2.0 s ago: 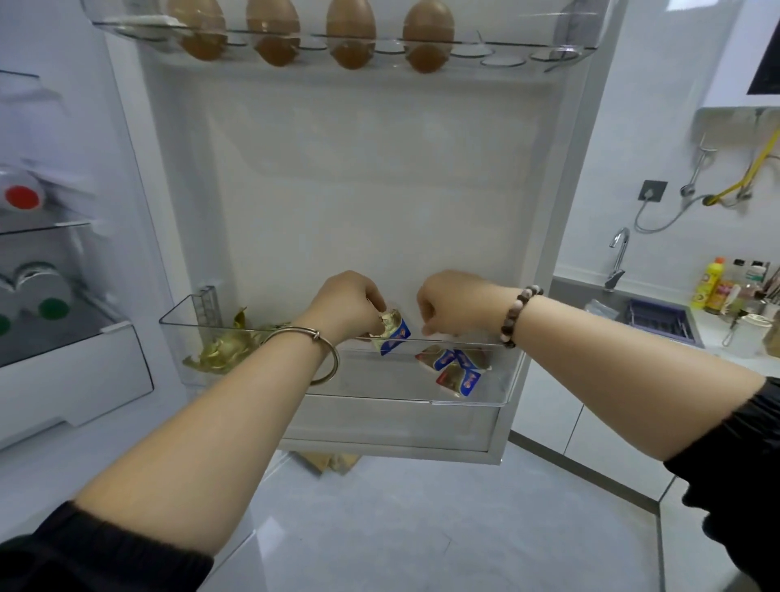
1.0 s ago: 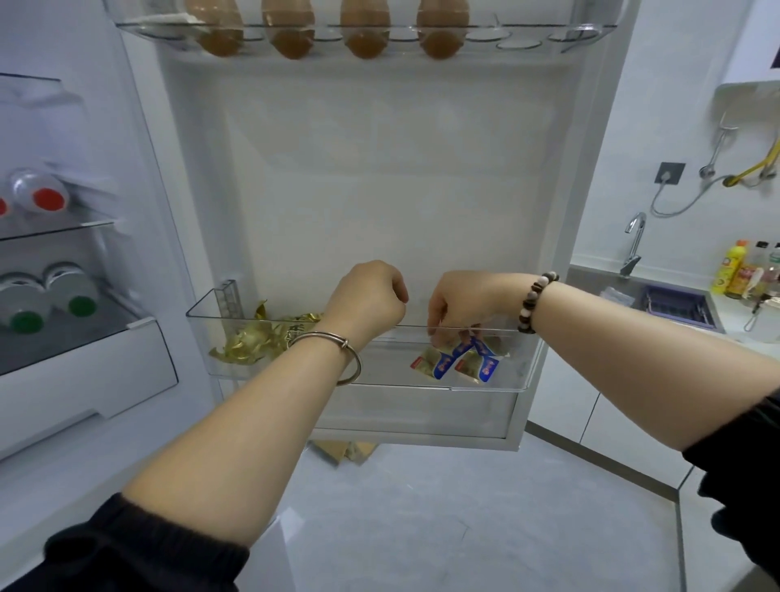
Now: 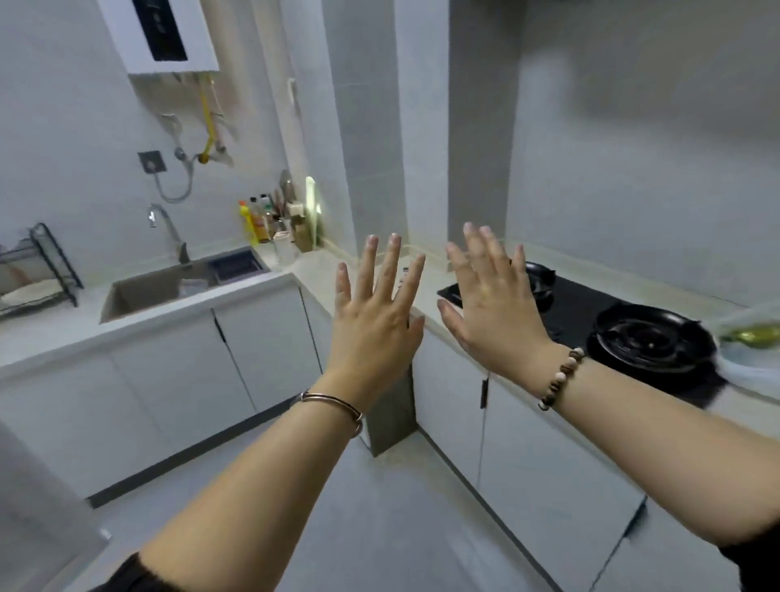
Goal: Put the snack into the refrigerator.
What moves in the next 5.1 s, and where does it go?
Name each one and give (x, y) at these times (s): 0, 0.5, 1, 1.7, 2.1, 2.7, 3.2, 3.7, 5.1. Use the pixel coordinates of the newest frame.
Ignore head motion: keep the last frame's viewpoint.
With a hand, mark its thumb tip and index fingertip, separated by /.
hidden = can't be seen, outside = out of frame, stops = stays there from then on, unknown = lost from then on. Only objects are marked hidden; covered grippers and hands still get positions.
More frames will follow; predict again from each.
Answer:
cream and brown shredded coconut pouch: hidden outside outside outside (779, 310) (687, 280) (686, 292) (694, 287) (441, 311)
gold foil-wrapped snack: (754, 336) (754, 336) (754, 336) (754, 336) (753, 335) (750, 334) (740, 341) (752, 335) (479, 283)
left hand: (422, 311)/(417, 249) (694, 302)/(697, 254) (772, 326)/outside (747, 315)/(756, 288) (773, 306)/(764, 278) (681, 260)/(687, 270) (676, 270)/(684, 277) (685, 266)/(693, 274) (432, 287)/(443, 293)
right hand: (440, 302)/(454, 246) (719, 294)/(744, 253) outside outside outside (763, 338)/(753, 323) (751, 338)/(754, 328) (751, 331)/(769, 324) (478, 281)/(482, 292)

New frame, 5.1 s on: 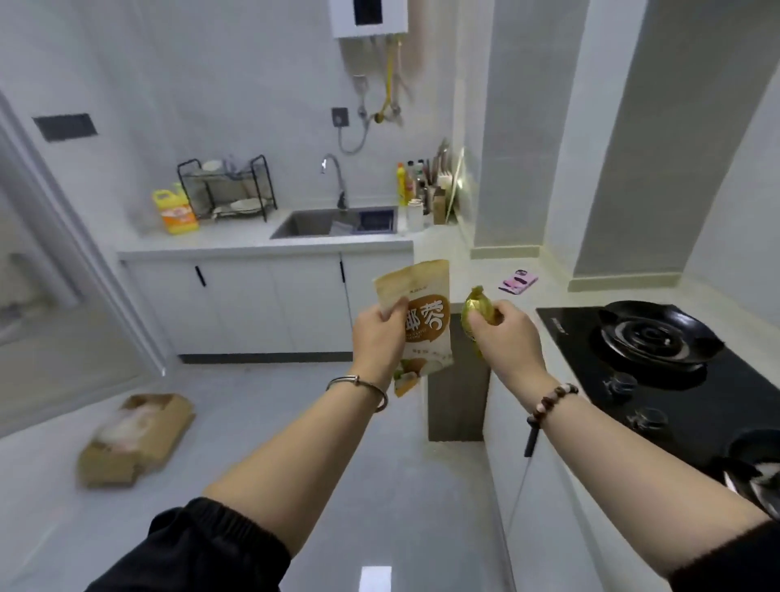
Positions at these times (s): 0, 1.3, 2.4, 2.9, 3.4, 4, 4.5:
cream and brown shredded coconut pouch: (418, 323) outside outside outside outside outside outside
gold foil-wrapped snack: (478, 310) outside outside outside stops
left hand: (404, 294)/(414, 305) outside outside outside outside outside outside
right hand: (470, 307)/(473, 322) outside outside outside outside outside outside

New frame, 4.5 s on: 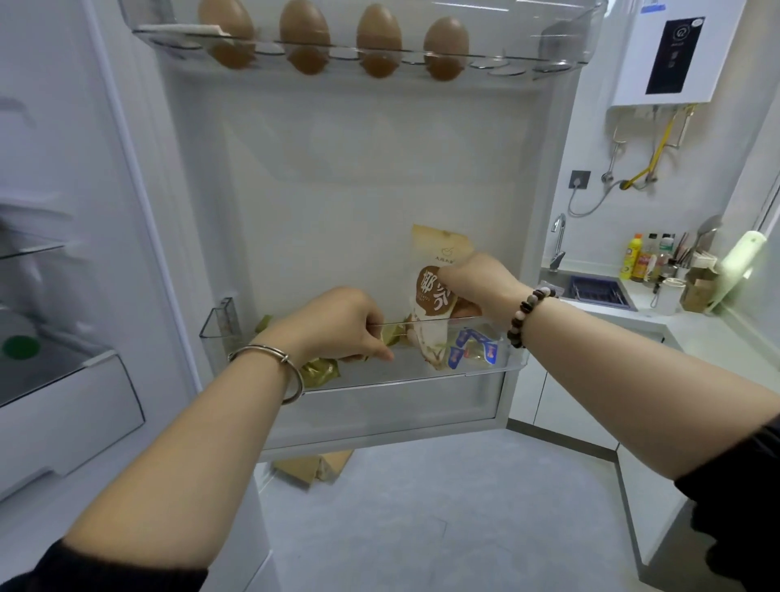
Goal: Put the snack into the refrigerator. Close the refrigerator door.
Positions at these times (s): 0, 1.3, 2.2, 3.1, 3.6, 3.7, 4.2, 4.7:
cream and brown shredded coconut pouch: (438, 293) (484, 321) (484, 321) hidden hidden hidden hidden hidden
white refrigerator door: (366, 189) (366, 189) (426, 248) (38, 273) outside outside outside outside
left hand: (394, 353)/(366, 348) (467, 309)/(440, 331) (341, 448)/(359, 471) unknown
right hand: (444, 274)/(441, 286) (506, 299)/(524, 308) (629, 462)/(566, 430) unknown

